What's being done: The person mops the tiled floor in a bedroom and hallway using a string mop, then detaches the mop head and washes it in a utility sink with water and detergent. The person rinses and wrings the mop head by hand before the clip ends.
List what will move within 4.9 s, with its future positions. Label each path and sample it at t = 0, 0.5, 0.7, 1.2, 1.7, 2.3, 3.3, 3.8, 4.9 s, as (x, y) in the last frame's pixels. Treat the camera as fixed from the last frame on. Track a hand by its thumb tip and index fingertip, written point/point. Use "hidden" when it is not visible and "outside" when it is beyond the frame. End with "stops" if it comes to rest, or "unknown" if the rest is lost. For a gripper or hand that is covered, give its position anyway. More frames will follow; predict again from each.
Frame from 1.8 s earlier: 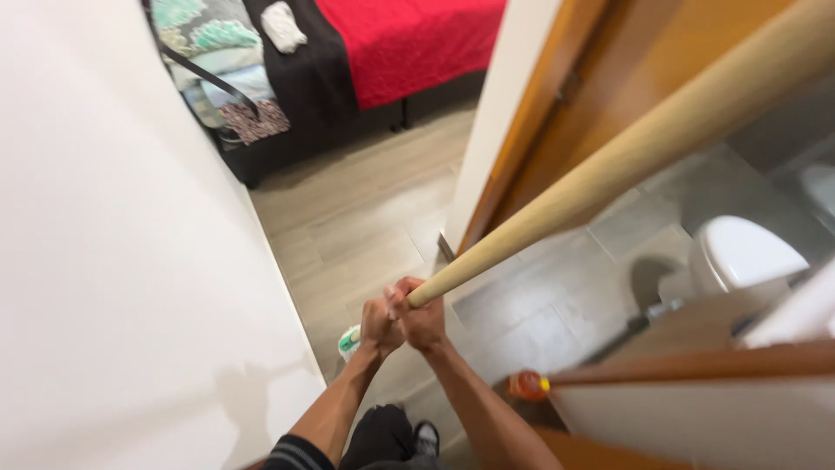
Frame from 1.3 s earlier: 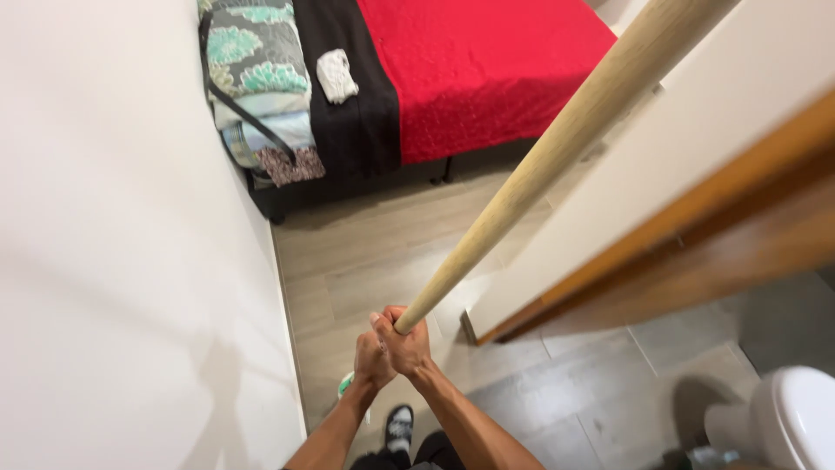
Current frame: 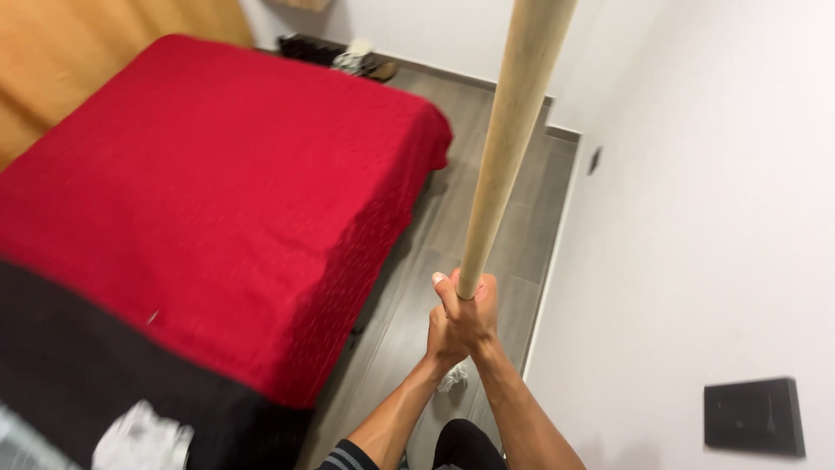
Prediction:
white string mop with wooden handle: (467, 289) (525, 145) (543, 99) (512, 11) outside outside outside outside outside
left hand: (473, 327)/(462, 330) (519, 188)/(509, 190) (529, 140)/(520, 142) (518, 35)/(511, 37) (501, 3)/(496, 7) outside (384, 9)/(381, 10) (321, 8)/(318, 8) outside
right hand: (438, 279)/(450, 307) (503, 115)/(508, 137) (522, 61)/(528, 77) outside outside outside outside outside outside

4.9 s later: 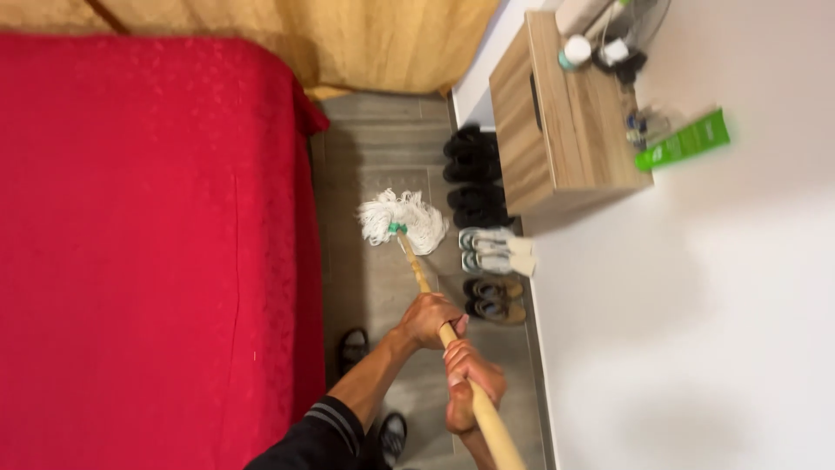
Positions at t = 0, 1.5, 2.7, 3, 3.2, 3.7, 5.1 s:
white string mop with wooden handle: (425, 289) (340, 157) outside (456, 439) (455, 405) (463, 398) outside
left hand: (464, 316)/(443, 329) (373, 189)/(364, 209) (454, 417)/(449, 448) (461, 385)/(451, 415) (462, 363)/(458, 383) (479, 375)/(465, 364) outside
right hand: (458, 379)/(454, 391) (340, 199)/(348, 221) outside outside outside (486, 468)/outside outside

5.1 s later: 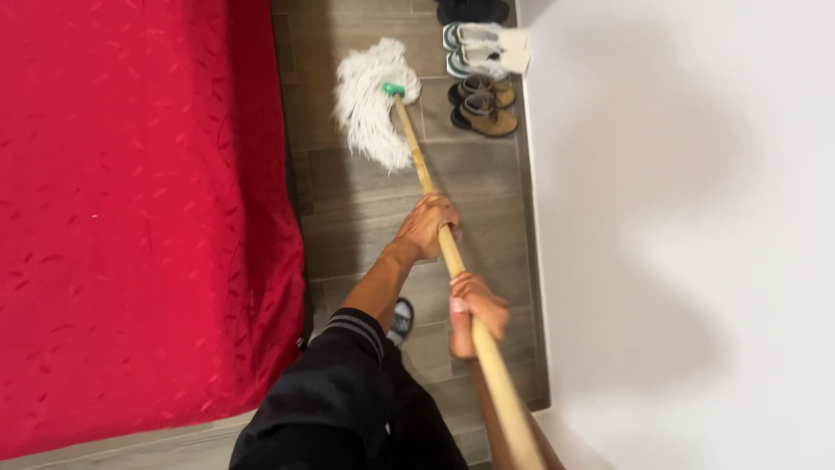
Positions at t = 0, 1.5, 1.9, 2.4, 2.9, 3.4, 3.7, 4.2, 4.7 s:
white string mop with wooden handle: (446, 239) (594, 414) outside outside outside outside outside outside outside
left hand: (467, 235)/(452, 233) (594, 393)/(572, 390) (512, 465)/(520, 464) (421, 438)/(400, 450) (434, 457)/(421, 460) outside outside outside outside
right hand: (460, 302)/(456, 319) outside outside outside outside outside outside outside outside

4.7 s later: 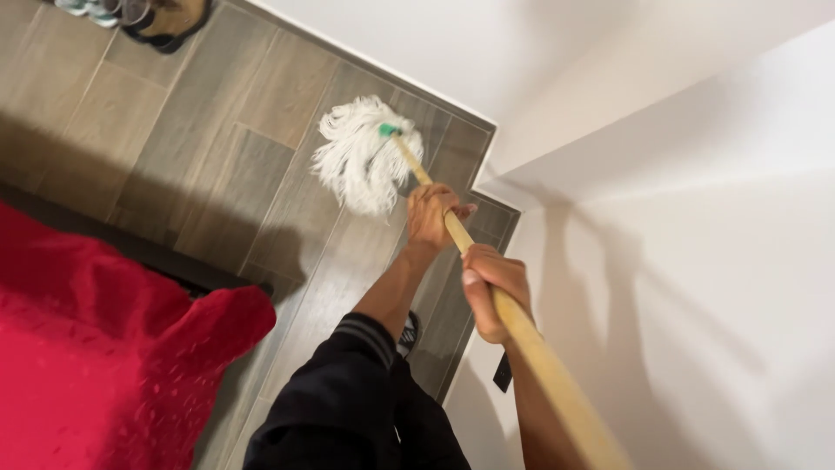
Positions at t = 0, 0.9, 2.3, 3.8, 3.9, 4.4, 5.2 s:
white string mop with wooden handle: (455, 227) (371, 422) outside outside outside outside outside
left hand: (471, 208)/(456, 214) (389, 397)/(377, 401) outside/(466, 468) outside outside outside outside
right hand: (465, 269)/(476, 299) (414, 458)/outside outside outside outside outside outside

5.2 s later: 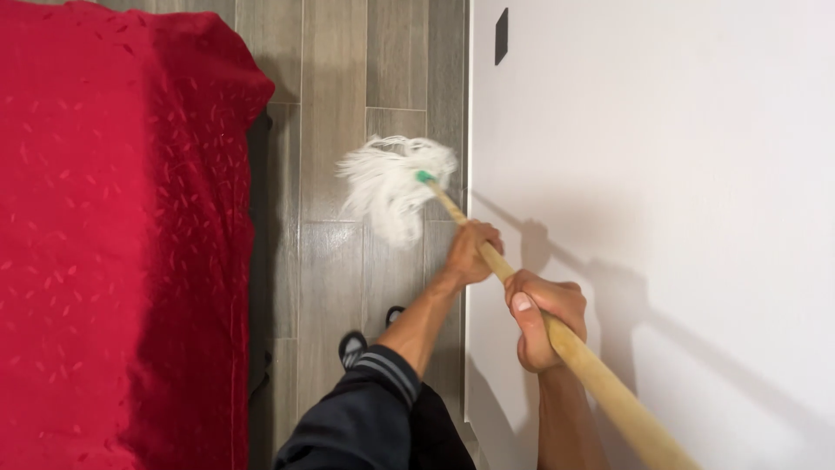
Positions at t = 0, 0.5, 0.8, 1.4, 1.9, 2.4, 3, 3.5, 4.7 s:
white string mop with wooden handle: (491, 255) (468, 368) (387, 400) (443, 455) outside outside outside outside outside
left hand: (507, 254)/(499, 256) (461, 357)/(464, 362) (395, 380)/(388, 378) (456, 409)/(444, 416) outside outside outside outside outside
right hand: (522, 288)/(525, 330) (528, 429)/(527, 459) (440, 468)/outside outside outside outside outside outside outside

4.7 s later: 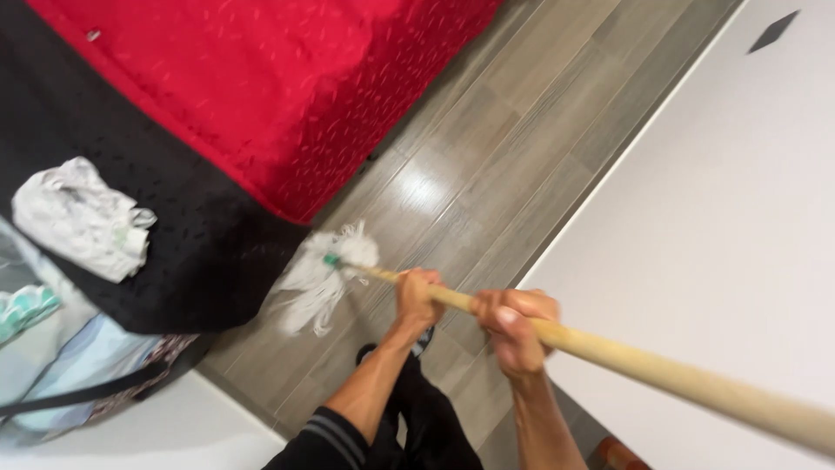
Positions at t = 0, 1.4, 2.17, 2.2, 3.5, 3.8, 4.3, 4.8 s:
white string mop with wooden handle: (442, 295) (314, 421) (550, 366) (552, 373) (562, 458) outside outside outside
left hand: (449, 287)/(433, 294) (336, 390)/(321, 400) (546, 338)/(550, 345) (544, 344)/(546, 351) (565, 407)/(557, 404) (596, 422)/(592, 421) outside outside
right hand: (495, 313)/(510, 336) (331, 443)/(347, 467) (595, 455)/outside (599, 464)/outside outside outside outside outside

